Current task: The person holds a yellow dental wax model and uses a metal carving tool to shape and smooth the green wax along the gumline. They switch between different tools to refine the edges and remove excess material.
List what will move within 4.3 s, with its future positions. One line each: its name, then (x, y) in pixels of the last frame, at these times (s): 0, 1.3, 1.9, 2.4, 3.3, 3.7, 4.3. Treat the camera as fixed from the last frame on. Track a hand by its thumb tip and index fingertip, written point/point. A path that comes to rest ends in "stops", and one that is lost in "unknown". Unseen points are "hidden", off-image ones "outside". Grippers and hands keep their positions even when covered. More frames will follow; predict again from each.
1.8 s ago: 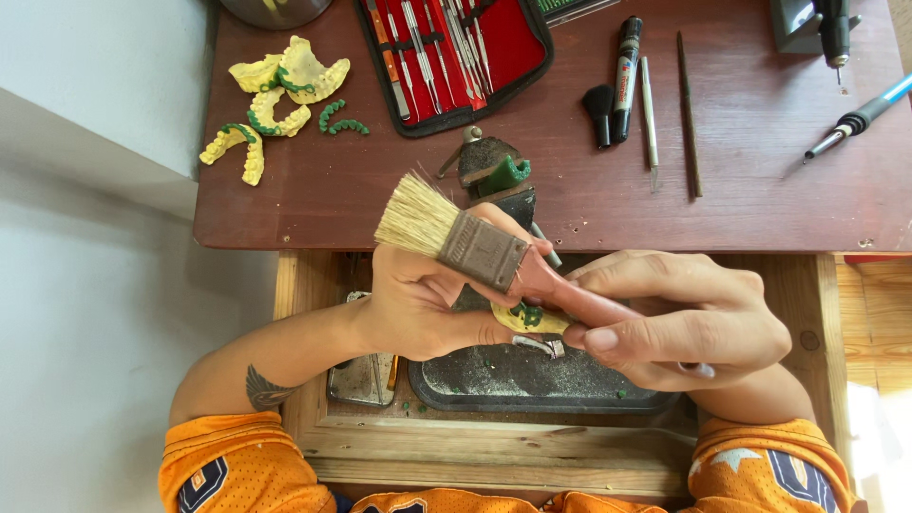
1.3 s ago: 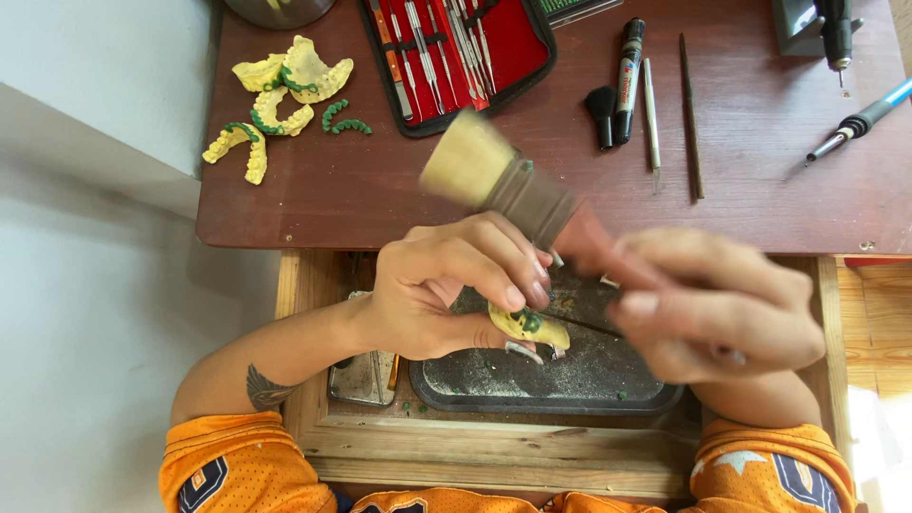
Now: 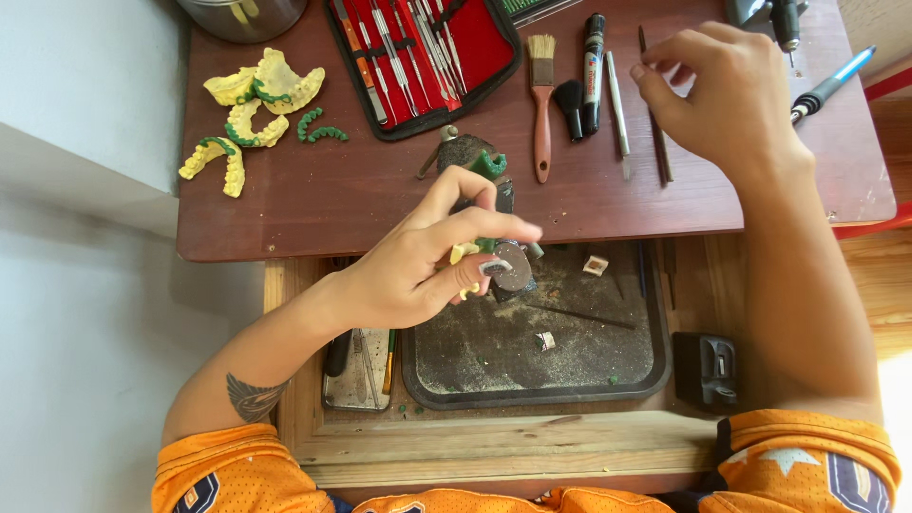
yellow dental model with green wax: (465, 268) (466, 292) stops
silver carving knife: (618, 114) (667, 271) (618, 301) (593, 321) (593, 313) stops
left hand: (489, 255)/(527, 236) (477, 283)/(472, 273) (476, 285)/(478, 278) (472, 293)/(475, 282) (473, 299)/(470, 290) stops
right hand: (641, 69)/(648, 70) (634, 274)/(654, 264) (545, 334)/(570, 315) (542, 333)/(571, 332) (532, 322)/(563, 322) (531, 317)/(564, 324) (528, 312)/(566, 326)

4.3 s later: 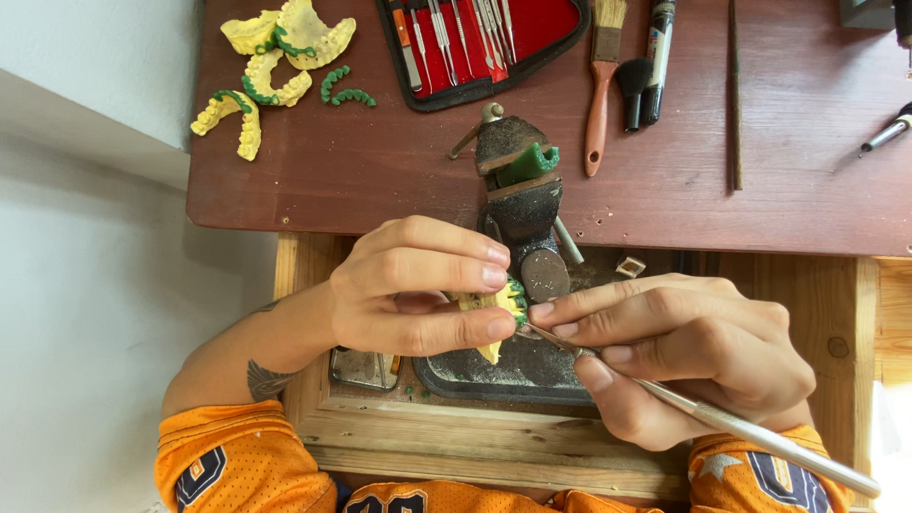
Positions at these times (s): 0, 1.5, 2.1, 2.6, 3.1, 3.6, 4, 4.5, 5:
silver carving knife: (691, 406) (670, 427) (659, 430) (658, 430) (665, 425) (684, 416) (690, 404) (691, 382) (689, 372)
right hand: (575, 352)/(620, 377) (571, 370)/(606, 386) (564, 370)/(604, 386) (561, 375)/(603, 389) (573, 366)/(607, 388) (572, 361)/(612, 376) (572, 360)/(618, 374) (572, 343)/(623, 356) (581, 344)/(625, 349)

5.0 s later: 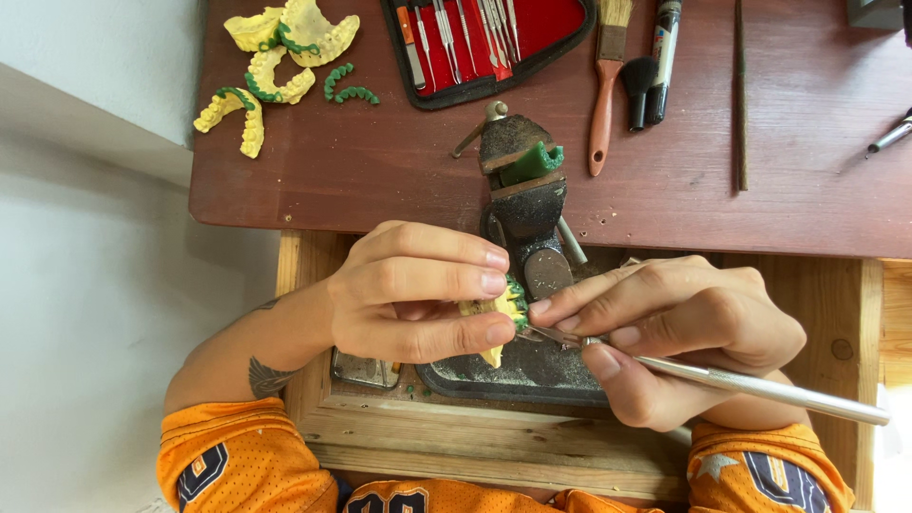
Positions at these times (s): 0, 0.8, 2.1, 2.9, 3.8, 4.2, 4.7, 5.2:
yellow dental model with green wax: (499, 313) (497, 314) (501, 325) (505, 316) (536, 312) stops
silver carving knife: (695, 373) (694, 391) (681, 431) (691, 381) (660, 384) (738, 416) (702, 432) (698, 432)
left hand: (501, 319)/(503, 322) (501, 318)/(501, 321) (507, 322)/(514, 307) (493, 312)/(488, 318) (530, 330)/(563, 266) (514, 332)/(554, 303) (526, 327)/(547, 293) (518, 320)/(547, 297)
right hand: (586, 344)/(631, 350) (575, 355)/(617, 360) (574, 379)/(621, 390) (612, 365)/(624, 340) (571, 351)/(587, 335) (671, 395)/(689, 372) (593, 395)/(618, 381) (592, 377)/(615, 374)

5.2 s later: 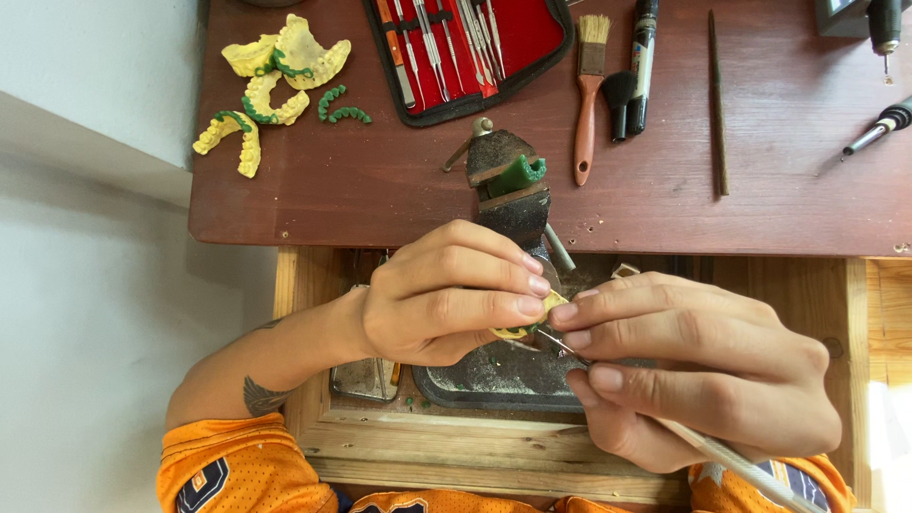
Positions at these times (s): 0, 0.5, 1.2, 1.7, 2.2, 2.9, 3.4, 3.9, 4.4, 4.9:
yellow dental model with green wax: (524, 323) (518, 333) (516, 336) (515, 335) (515, 336) (512, 337) stops
left hand: (505, 326)/(531, 302) (496, 332)/(532, 304) stops

